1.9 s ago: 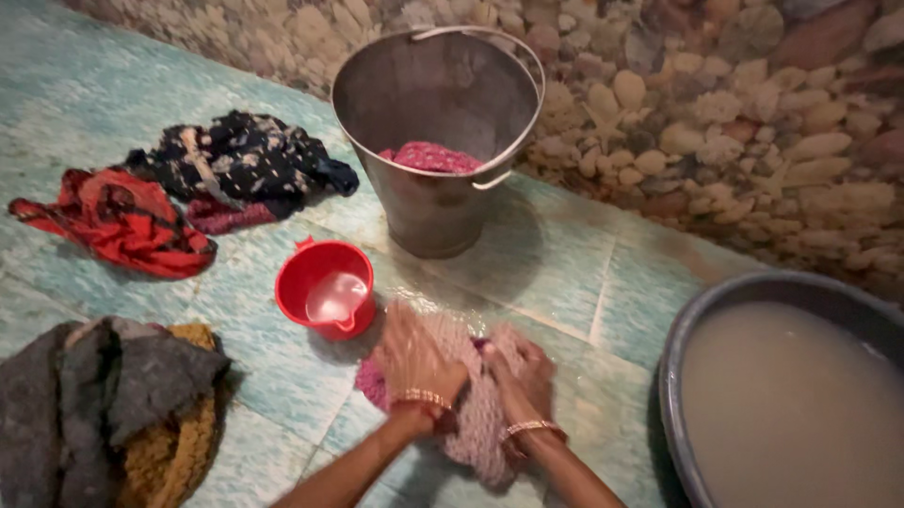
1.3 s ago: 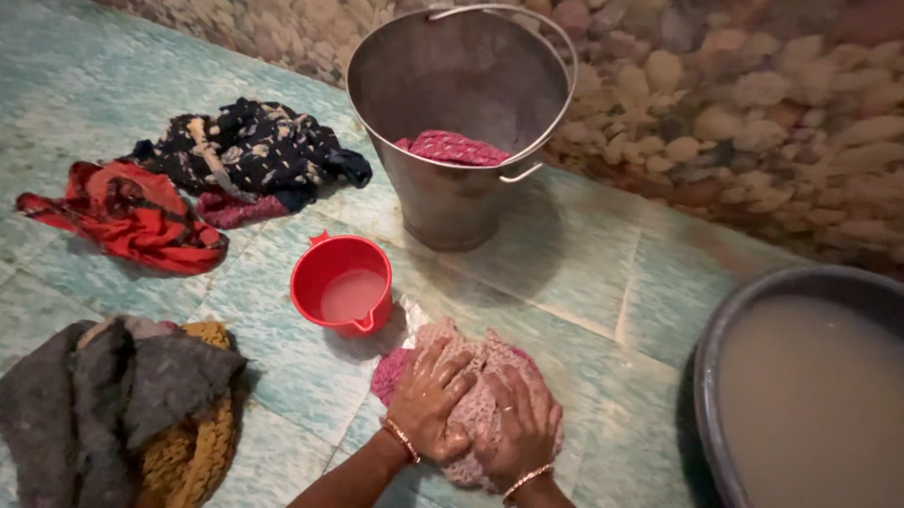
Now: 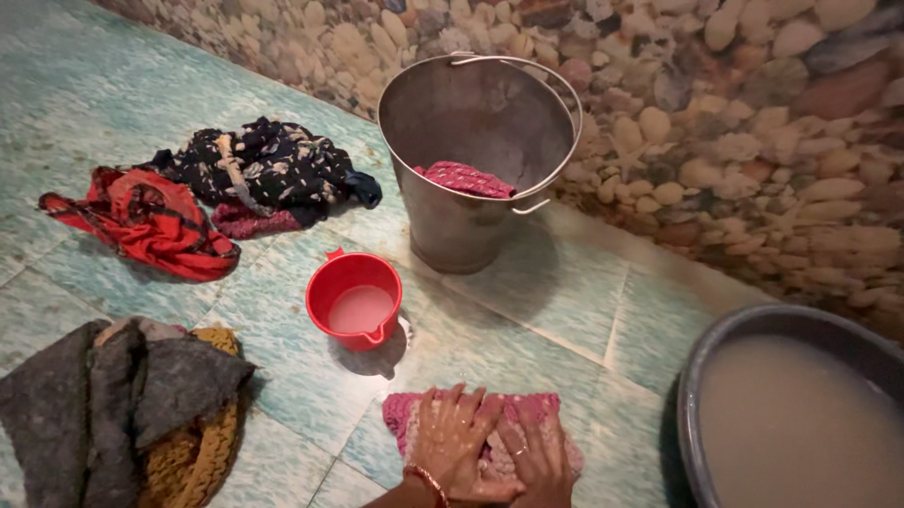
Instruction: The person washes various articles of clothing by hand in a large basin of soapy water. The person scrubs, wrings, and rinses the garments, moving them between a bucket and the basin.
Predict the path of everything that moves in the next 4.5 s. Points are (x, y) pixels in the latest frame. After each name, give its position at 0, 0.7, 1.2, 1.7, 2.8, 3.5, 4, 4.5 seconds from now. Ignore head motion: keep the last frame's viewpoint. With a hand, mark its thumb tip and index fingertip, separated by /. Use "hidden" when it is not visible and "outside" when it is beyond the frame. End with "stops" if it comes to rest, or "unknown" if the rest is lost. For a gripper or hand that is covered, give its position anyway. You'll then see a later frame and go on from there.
pink and beige knitted garment: (487, 440) (494, 410) (507, 398) (507, 401) (741, 389) outside (870, 501) (812, 470)
left hand: (515, 477)/(492, 396) (505, 336)/(487, 353) (529, 409)/(504, 350) (531, 429)/(498, 374) (821, 292)/(710, 246) outside (842, 429)/(859, 396) (781, 506)/(800, 438)
right hand: (489, 451)/(499, 408) (506, 360)/(523, 342) (498, 470)/(524, 367) (510, 450)/(536, 379) (803, 329)/(825, 284) outside outside (801, 468)/(813, 439)

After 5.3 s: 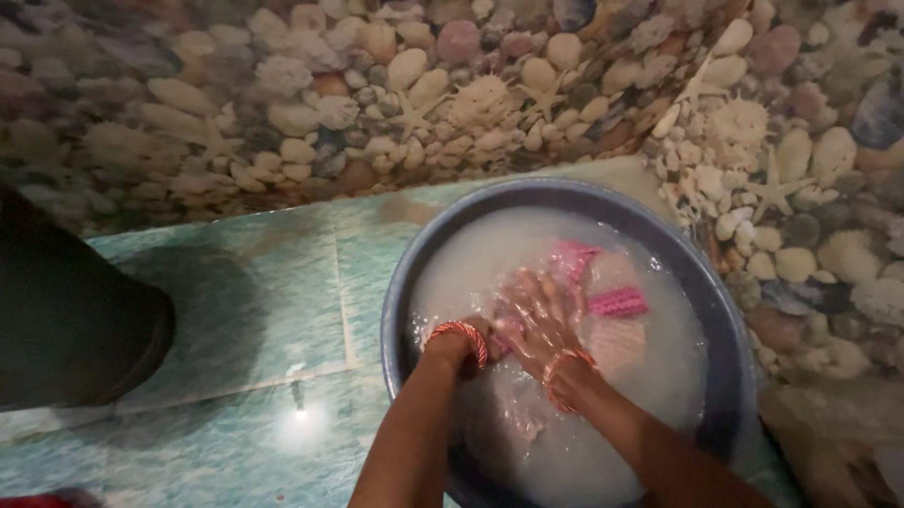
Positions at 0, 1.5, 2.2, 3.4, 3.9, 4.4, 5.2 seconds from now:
pink and beige knitted garment: (565, 317) (553, 310) (573, 306) (543, 309) (552, 261) (640, 153) (551, 335)
left hand: (493, 359)/(493, 324) (480, 371)/(486, 326) (485, 355)/(481, 302) (483, 306)/(485, 296) (490, 172)/(512, 172) (471, 23)/(489, 73) (514, 377)/(516, 313)
right hand: (513, 328)/(525, 301) (526, 385)/(536, 345) (518, 344)/(519, 325) (566, 348)/(559, 313) (602, 213)/(592, 199) (733, 77)/(724, 84) (528, 347)/(527, 317)

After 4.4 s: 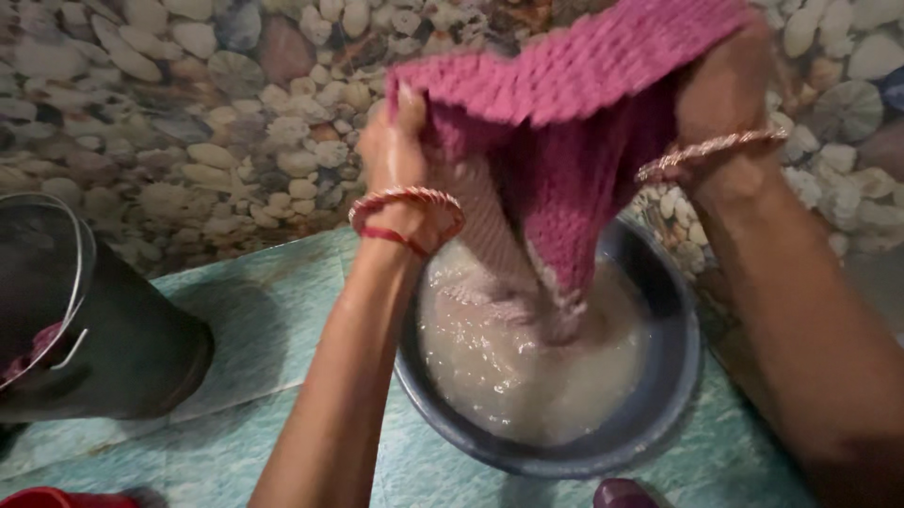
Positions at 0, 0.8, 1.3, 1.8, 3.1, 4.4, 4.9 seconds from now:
pink and beige knitted garment: (551, 162) (523, 326) (553, 324) (533, 314) (527, 300) (600, 134) (526, 309)
left hand: (410, 88)/(429, 118) (495, 365)/(491, 311) (479, 370)/(478, 349) (493, 339)/(475, 315) (478, 360)/(455, 338) (508, 68)/(487, 53) (491, 332)/(470, 299)
right hand: (614, 102)/(613, 108) (504, 338)/(502, 314) (501, 357)/(518, 329) (543, 331)/(553, 291) (514, 342)/(518, 300) unknown

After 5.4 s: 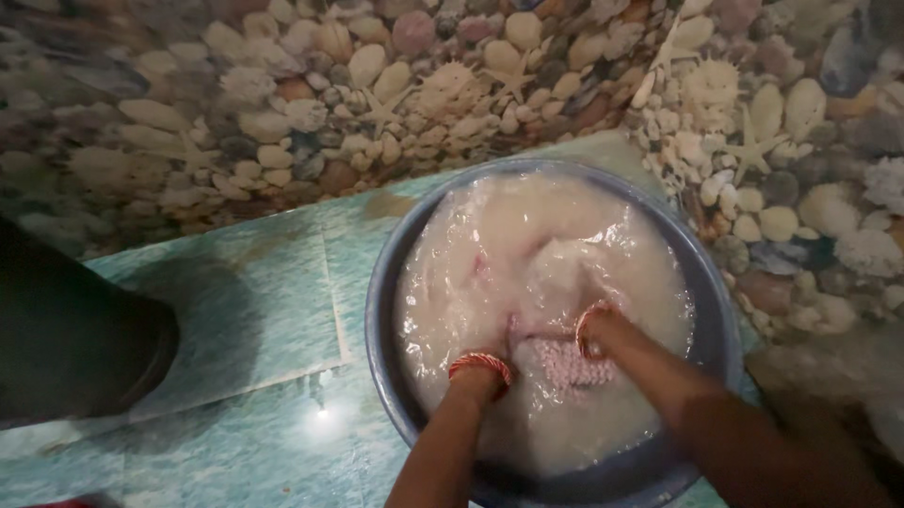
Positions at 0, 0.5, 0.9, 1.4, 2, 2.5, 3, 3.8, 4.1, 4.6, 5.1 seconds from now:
pink and beige knitted garment: (544, 327) (554, 327) (554, 299) (524, 299) (610, 182) (626, 96) (553, 324) (555, 336) (524, 319) (558, 316) (541, 293)
left hand: (502, 385)/(508, 337) (495, 372)/(497, 354) (496, 357)/(495, 330) (490, 333)/(477, 331) outside/(598, 29) outside/(387, 14) (498, 331)/(473, 293) (527, 344)/(507, 324) (510, 325)/(487, 293) (488, 340)/(477, 314) (506, 331)/(480, 304)
right hand: (543, 332)/(551, 296) (507, 309)/(524, 317) (567, 358)/(572, 323) (533, 352)/(546, 283) (654, 181)/(672, 146) outside (604, 277)/(623, 257) (508, 300)/(517, 272) (533, 296)/(552, 260) (520, 344)/(530, 301) (497, 271)/(509, 246)

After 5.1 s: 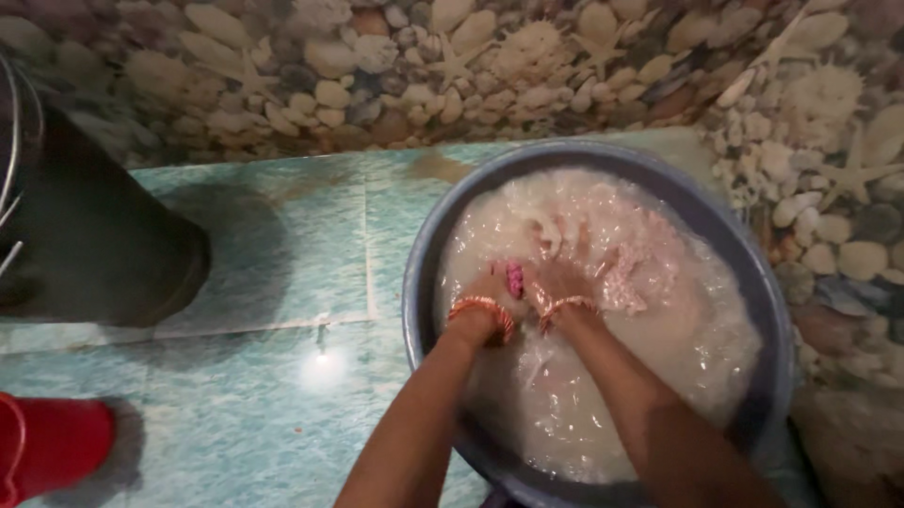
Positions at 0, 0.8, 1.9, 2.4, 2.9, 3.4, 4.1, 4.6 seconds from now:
pink and beige knitted garment: (565, 279) (562, 265) (589, 134) outside (612, 316) (569, 307) (541, 268) (551, 267)
left hand: (519, 312)/(495, 278) (523, 325)/(519, 281) outside unknown
right hand: (522, 247)/(541, 223) (535, 270)/(567, 247) (779, 10)/(751, 30) unknown

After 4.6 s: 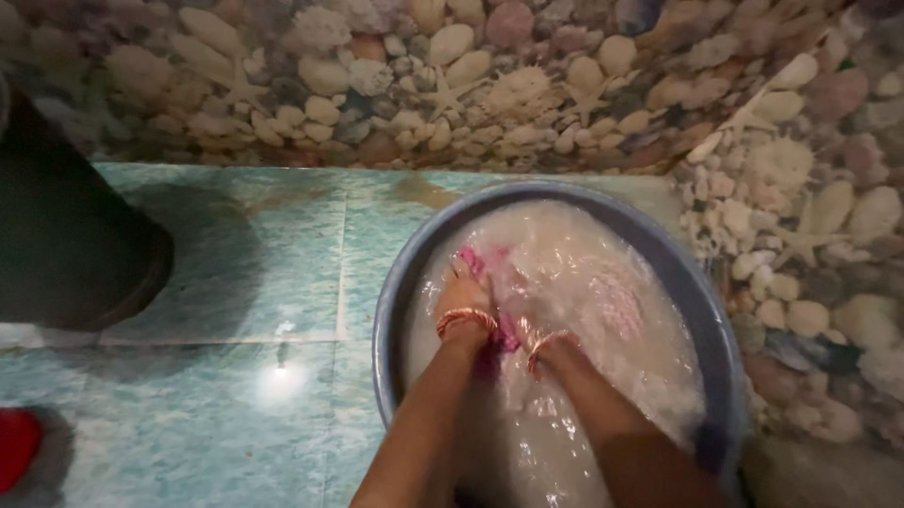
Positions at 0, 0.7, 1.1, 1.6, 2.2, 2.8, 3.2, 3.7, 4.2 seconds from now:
pink and beige knitted garment: (525, 303) (554, 266) (488, 166) (559, 266) (715, 264) (605, 141) (653, 0) (555, 149) (534, 144)
left hand: (489, 290)/(471, 288) (605, 136)/(586, 137) outside (472, 243)/(434, 79) (767, 206)/outside (726, 1)/outside outside (472, 78)/(564, 106) (461, 131)/(490, 178)
right hand: (503, 319)/(516, 291) (496, 348)/(571, 288) (553, 160)/(616, 144) outside/(765, 22) outside (555, 325)/(613, 246) (576, 202)/(577, 201) (751, 64)/(626, 55) (714, 128)/(602, 123)

